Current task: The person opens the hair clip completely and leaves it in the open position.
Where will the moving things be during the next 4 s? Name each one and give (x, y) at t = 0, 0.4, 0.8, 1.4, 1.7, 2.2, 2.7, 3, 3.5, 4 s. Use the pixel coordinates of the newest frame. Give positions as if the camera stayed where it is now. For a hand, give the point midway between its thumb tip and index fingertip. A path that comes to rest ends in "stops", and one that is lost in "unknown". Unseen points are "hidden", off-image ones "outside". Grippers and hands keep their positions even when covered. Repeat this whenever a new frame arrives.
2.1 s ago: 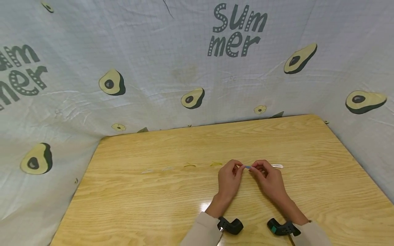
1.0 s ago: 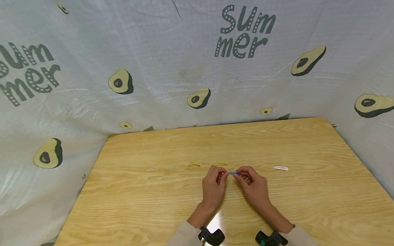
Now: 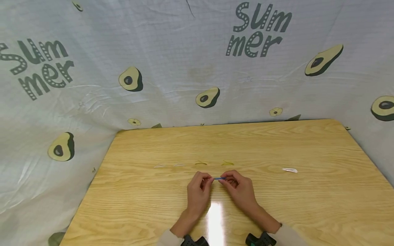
left hand: (210, 179) (206, 182) (205, 183) (206, 185) (206, 186) (206, 187) (206, 188) (207, 187) (210, 182) (217, 178)
right hand: (218, 179) (213, 181) (213, 183) (213, 184) (214, 185) (214, 186) (214, 185) (214, 184) (217, 180) (225, 174)

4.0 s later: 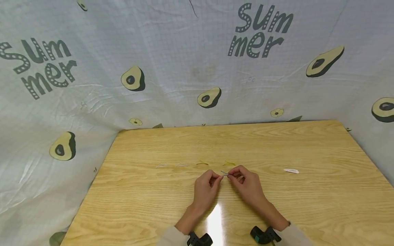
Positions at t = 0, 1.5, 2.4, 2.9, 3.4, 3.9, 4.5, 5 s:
blue snap hair clip: (227, 174) (251, 165) (255, 165) stops
left hand: (219, 178) (241, 167) (246, 166) (245, 165) (245, 164) (245, 165) (246, 163) (261, 167)
right hand: (226, 175) (251, 166) (256, 166) (256, 165) (256, 164) (257, 164) (260, 161) (276, 157)

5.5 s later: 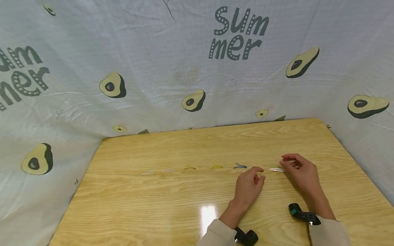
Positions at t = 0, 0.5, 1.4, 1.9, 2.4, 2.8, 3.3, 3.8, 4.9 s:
white snap hair clip: (278, 169) (277, 169) (274, 170) (274, 171) (275, 173) (274, 173) (269, 173) (256, 173) (211, 194)
left hand: (262, 173) (263, 170) (267, 168) (267, 169) (268, 173) (266, 172) (261, 173) (248, 174) (202, 198)
right hand: (279, 160) (278, 166) (276, 170) (277, 172) (277, 173) (277, 172) (272, 172) (259, 172) (214, 193)

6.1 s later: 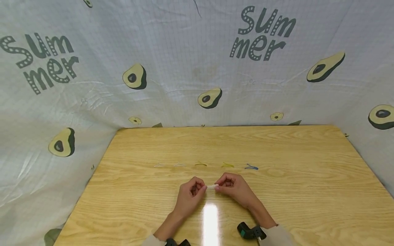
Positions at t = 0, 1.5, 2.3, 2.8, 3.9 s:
white snap hair clip: (212, 186) (212, 184) (211, 184) (212, 182) (236, 172)
left hand: (203, 188) (203, 186) (203, 186) (205, 184) (229, 175)
right hand: (213, 187) (212, 186) (212, 186) (214, 183) (238, 173)

